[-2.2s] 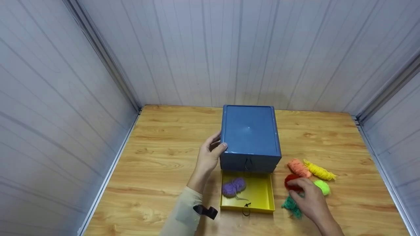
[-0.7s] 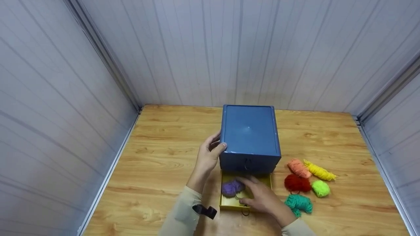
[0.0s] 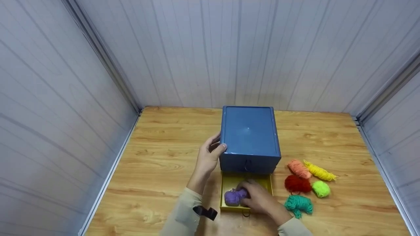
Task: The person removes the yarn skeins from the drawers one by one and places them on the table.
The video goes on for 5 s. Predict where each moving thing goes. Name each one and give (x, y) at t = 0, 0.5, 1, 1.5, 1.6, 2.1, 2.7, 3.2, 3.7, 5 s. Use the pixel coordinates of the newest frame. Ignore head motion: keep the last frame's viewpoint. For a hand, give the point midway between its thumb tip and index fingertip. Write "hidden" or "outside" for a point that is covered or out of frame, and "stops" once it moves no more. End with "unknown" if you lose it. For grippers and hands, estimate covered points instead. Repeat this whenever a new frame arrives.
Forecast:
purple yarn skein: (236, 197) (237, 194) (240, 193) (244, 191) (246, 191) (261, 187) (284, 183) (303, 185) (316, 193) (325, 203)
right hand: (237, 195) (237, 191) (241, 190) (245, 189) (248, 190) (264, 187) (288, 183) (307, 182) (321, 192) (332, 200)

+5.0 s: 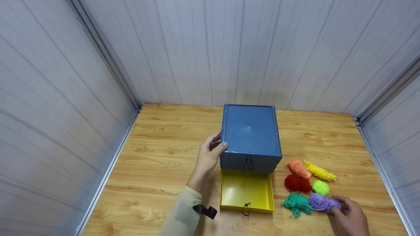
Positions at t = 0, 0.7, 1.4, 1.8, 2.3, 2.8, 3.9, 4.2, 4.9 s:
right hand: (331, 200) (316, 188) (283, 197) (273, 203) (264, 209) (253, 219) (242, 219) (241, 219) (243, 208)

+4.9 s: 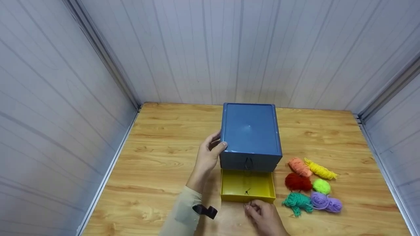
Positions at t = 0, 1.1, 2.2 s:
yellow plastic drawer: (247, 184) (247, 177) (247, 173)
right hand: (243, 207) (243, 187) (244, 181)

